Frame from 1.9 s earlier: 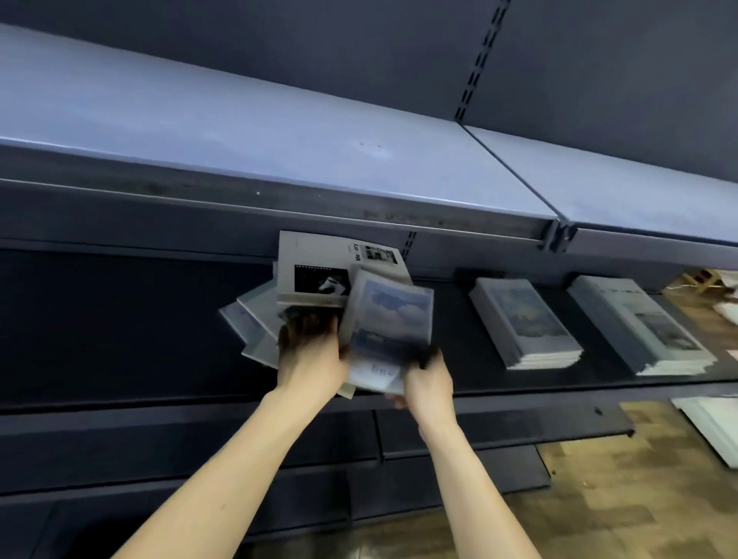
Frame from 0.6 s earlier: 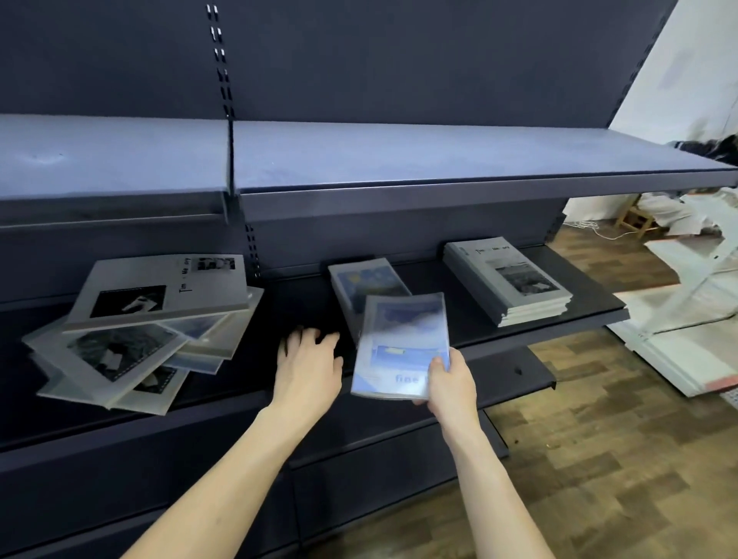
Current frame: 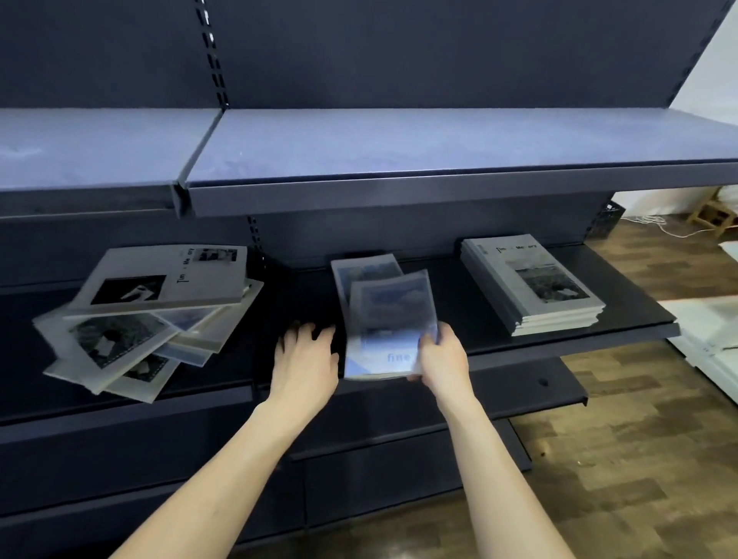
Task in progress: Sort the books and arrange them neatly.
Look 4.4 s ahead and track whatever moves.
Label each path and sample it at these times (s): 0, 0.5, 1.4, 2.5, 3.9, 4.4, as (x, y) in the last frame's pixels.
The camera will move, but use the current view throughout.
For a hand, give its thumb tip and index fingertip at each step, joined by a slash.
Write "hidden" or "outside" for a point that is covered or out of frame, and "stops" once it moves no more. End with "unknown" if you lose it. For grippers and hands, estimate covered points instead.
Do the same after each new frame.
small blue 'fine day' notebook: (391, 325) (385, 299) (374, 289) stops
left hand: (331, 350)/(330, 319) (334, 318)/(331, 291) (343, 301)/(336, 285) (337, 321)/(317, 296) (121, 391)/(110, 362) (119, 360)/(109, 332)
right hand: (429, 330)/(420, 326) (420, 298)/(415, 296) (396, 296)/(421, 290) (361, 303)/(368, 280) (145, 372)/(162, 349) (162, 321)/(186, 293)

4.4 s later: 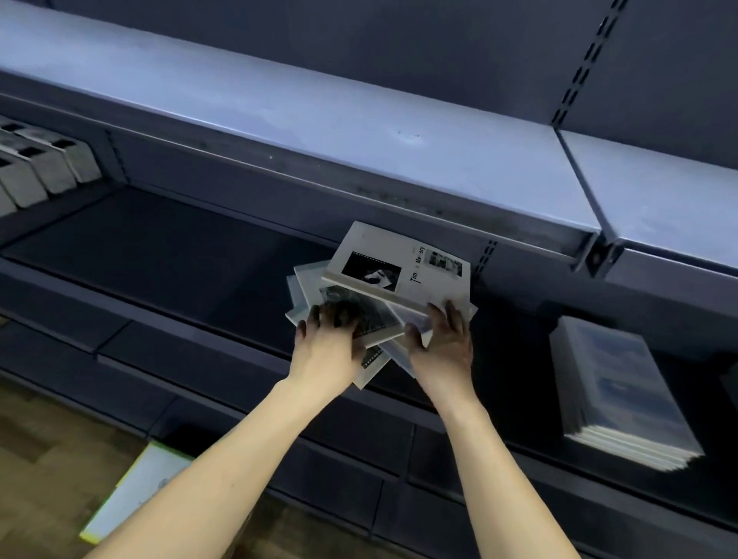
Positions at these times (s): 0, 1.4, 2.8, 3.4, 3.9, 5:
white 'Time & Memory' notebook with two photos: (399, 271) (377, 278) (361, 314) (382, 321) (439, 364) outside
left hand: (361, 343)/(356, 310) (332, 318)/(336, 286) (341, 327)/(331, 290) (344, 322)/(338, 290) (375, 346)/(382, 321) (560, 541)/(554, 479)
right hand: (408, 323)/(429, 301) (377, 331)/(404, 319) (389, 332)/(405, 346) (408, 350)/(410, 338) (469, 407)/(461, 395) outside

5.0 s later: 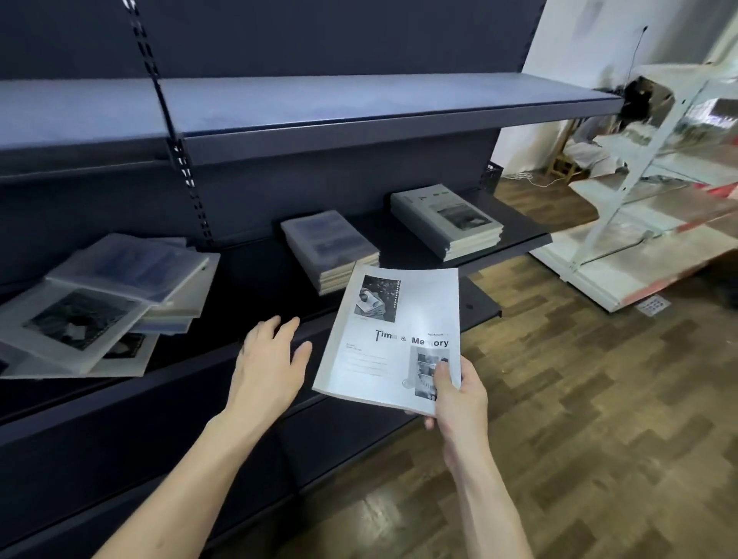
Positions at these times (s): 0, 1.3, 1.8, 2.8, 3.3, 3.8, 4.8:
white 'Time & Memory' notebook with two photos: (395, 337) (468, 264) (467, 245) (454, 219) (447, 216) stops
left hand: (303, 341)/(291, 314) (412, 272)/(403, 249) (435, 254)/(421, 237) (448, 235)/(428, 222) (446, 235)/(427, 223) (441, 245)/(426, 227) (321, 319)/(288, 297)
right hand: (441, 363)/(432, 353) (506, 275)/(499, 273) (504, 241)/(505, 241) (493, 235)/(491, 216) (486, 231)/(484, 214) (475, 225)/(471, 214) (356, 308)/(333, 283)

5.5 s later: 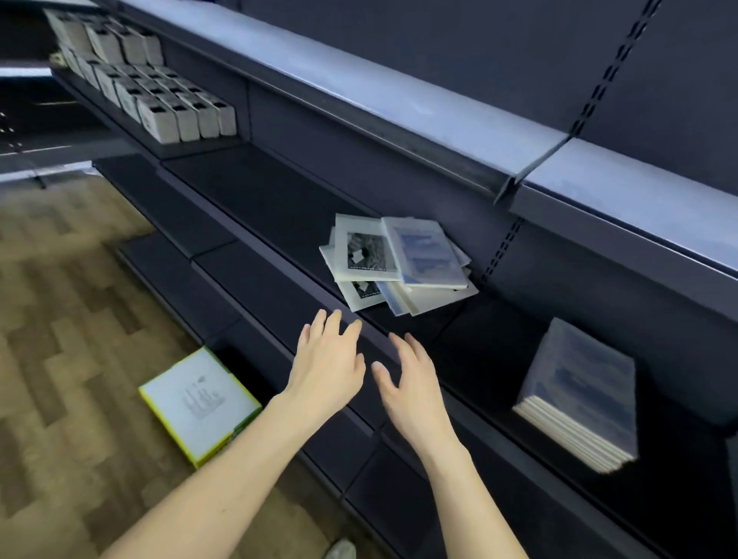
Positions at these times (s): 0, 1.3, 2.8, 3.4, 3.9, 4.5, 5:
small blue 'Want to do' notebook: (423, 252) (419, 254) (438, 293) (493, 348) (572, 409) (593, 410) (585, 385)
pale blue 'Time & Memory' notebook with sea photo: (366, 249) (366, 249) (378, 240) (384, 252) stops
left hand: (360, 347)/(358, 310) (395, 271)/(410, 252) (383, 261)/(397, 239) (433, 302)/(452, 275) (495, 361)/(512, 329) (530, 389)/(536, 353) (532, 374)/(537, 348)
right hand: (379, 362)/(392, 329) (424, 264)/(437, 259) (448, 309)/(450, 309) (509, 374)/(518, 366) (606, 451)/(618, 447) (643, 449)/(636, 449) (605, 416)/(656, 411)

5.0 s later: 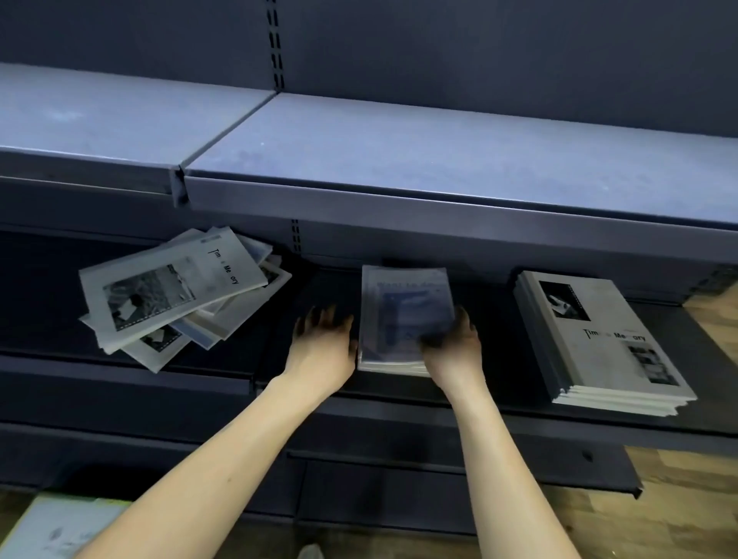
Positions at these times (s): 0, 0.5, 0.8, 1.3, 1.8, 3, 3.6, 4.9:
pale blue 'Time & Memory' notebook with sea photo: (171, 286) (171, 286) (171, 286) (171, 286) (171, 286) (171, 286) (182, 280) (214, 310)
left hand: (351, 337)/(350, 309) (358, 327)/(355, 301) (361, 328)/(356, 306) (345, 341)/(340, 311) (294, 334)/(290, 302) (93, 356)/(103, 330) (104, 316)/(118, 296) (123, 322)/(136, 300)
right hand: (422, 336)/(455, 308) (419, 330)/(433, 313) (423, 331)/(436, 316) (414, 328)/(426, 308) (326, 319)/(349, 292) (110, 361)/(143, 319) (123, 351)/(132, 318) (199, 340)/(217, 323)

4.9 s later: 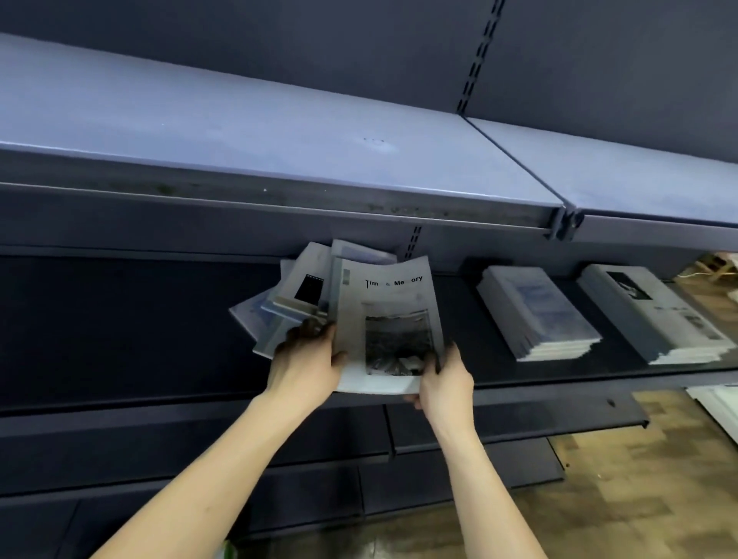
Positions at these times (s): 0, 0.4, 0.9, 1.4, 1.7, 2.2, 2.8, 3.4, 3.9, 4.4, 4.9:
pale blue 'Time & Memory' notebook with sea photo: (387, 325) (421, 333) (530, 359) (649, 400) (726, 438) outside (737, 395) (694, 353) (689, 326) (666, 313) (650, 310)
left hand: (346, 347)/(336, 324) (377, 340)/(367, 307) (478, 356)/(464, 323) (589, 386)/(577, 352) (651, 417)/(642, 379) (698, 438)/(690, 398) (689, 382)/(675, 353) (652, 353)/(639, 327) (669, 338)/(646, 312) (673, 334)/(648, 311) (660, 320)/(638, 304)
right hand: (431, 355)/(432, 338) (474, 367)/(469, 348) (594, 411)/(586, 391) outside/(728, 445) outside outside outside outside outside (731, 329)/(726, 314) (713, 331)/(708, 316)

